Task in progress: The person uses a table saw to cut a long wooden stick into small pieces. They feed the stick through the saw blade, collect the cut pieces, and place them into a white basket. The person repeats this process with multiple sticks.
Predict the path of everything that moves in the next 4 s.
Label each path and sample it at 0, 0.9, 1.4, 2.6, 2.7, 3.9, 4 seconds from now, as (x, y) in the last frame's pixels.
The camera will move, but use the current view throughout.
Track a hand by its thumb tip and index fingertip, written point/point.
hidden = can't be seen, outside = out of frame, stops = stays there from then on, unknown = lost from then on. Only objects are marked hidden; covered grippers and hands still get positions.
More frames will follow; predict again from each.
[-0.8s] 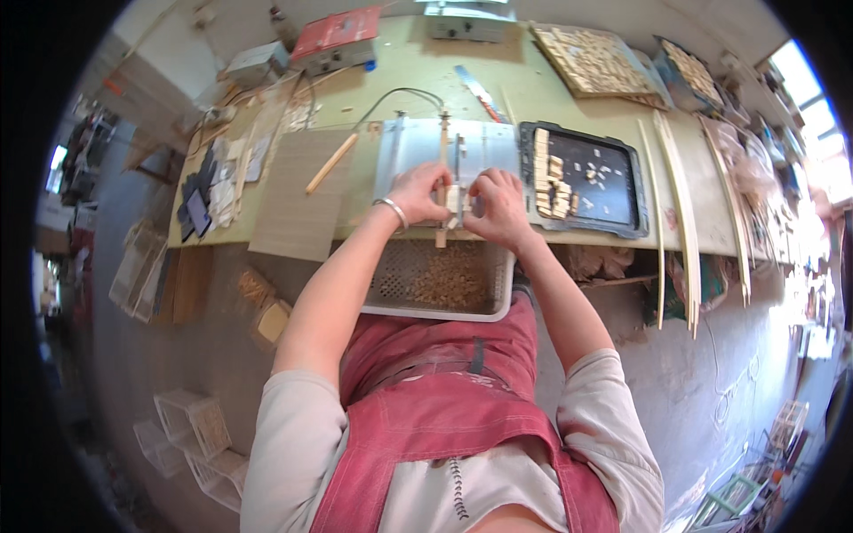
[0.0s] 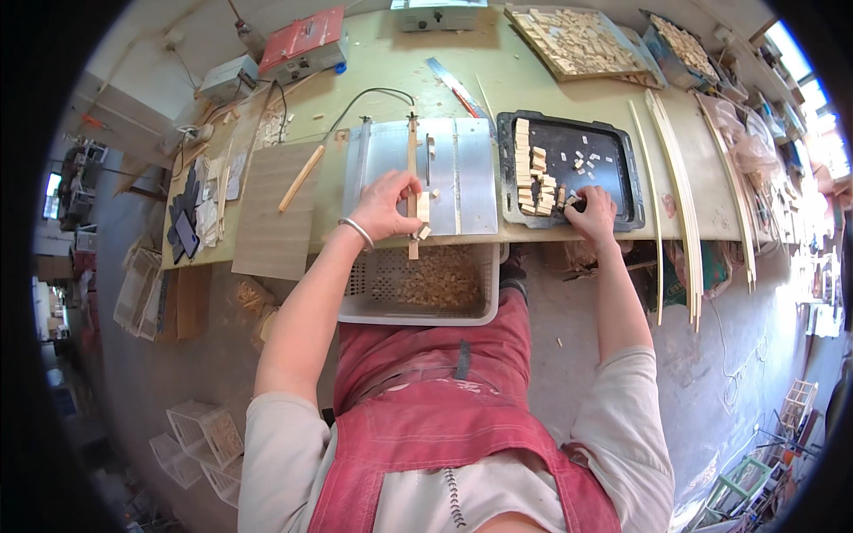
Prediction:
bunch of small wooden offcuts: (422, 209) (434, 256) hidden hidden hidden hidden hidden
left hand: (419, 223)/(412, 196) (432, 237)/(426, 230) (385, 308)/(389, 300) (383, 322)/(385, 315) stops
right hand: (571, 209)/(579, 197) (472, 245)/(468, 232) (635, 295)/(641, 288) (686, 285)/(687, 281) (686, 284)/(686, 280) (655, 271)/(661, 272) (651, 272)/(658, 273)

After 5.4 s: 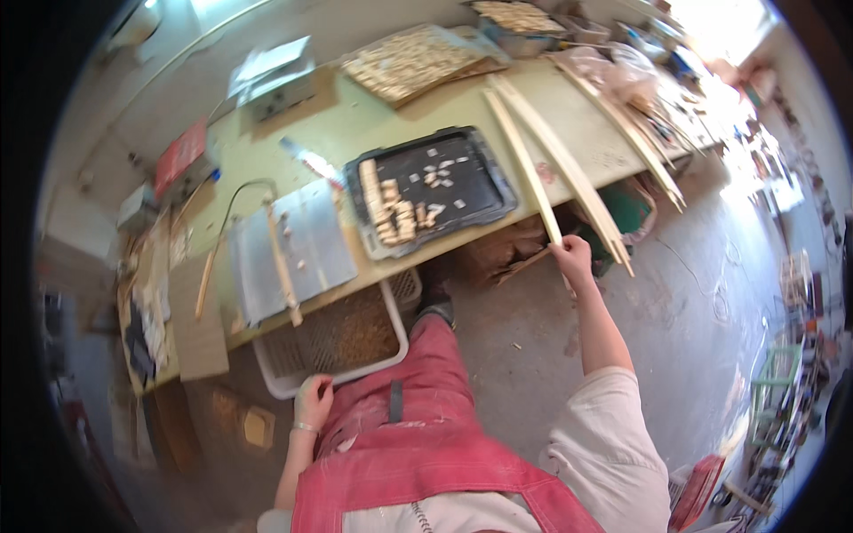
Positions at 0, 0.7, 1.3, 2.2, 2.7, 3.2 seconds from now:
bundle of long wooden sticks: (530, 175) (530, 238) (507, 300) (573, 333) (530, 285) (465, 204)
left hand: (329, 386)/(328, 381) (400, 373)/(388, 346) (334, 322)/(333, 306) (412, 253)/(424, 233) (361, 330)/(365, 317) (298, 388)/(296, 379)
right hand: (550, 247)/(558, 247) (407, 356)/(402, 332) (533, 283)/(516, 295) (603, 323)/(586, 325) (557, 269)/(540, 276) (431, 194)/(425, 206)

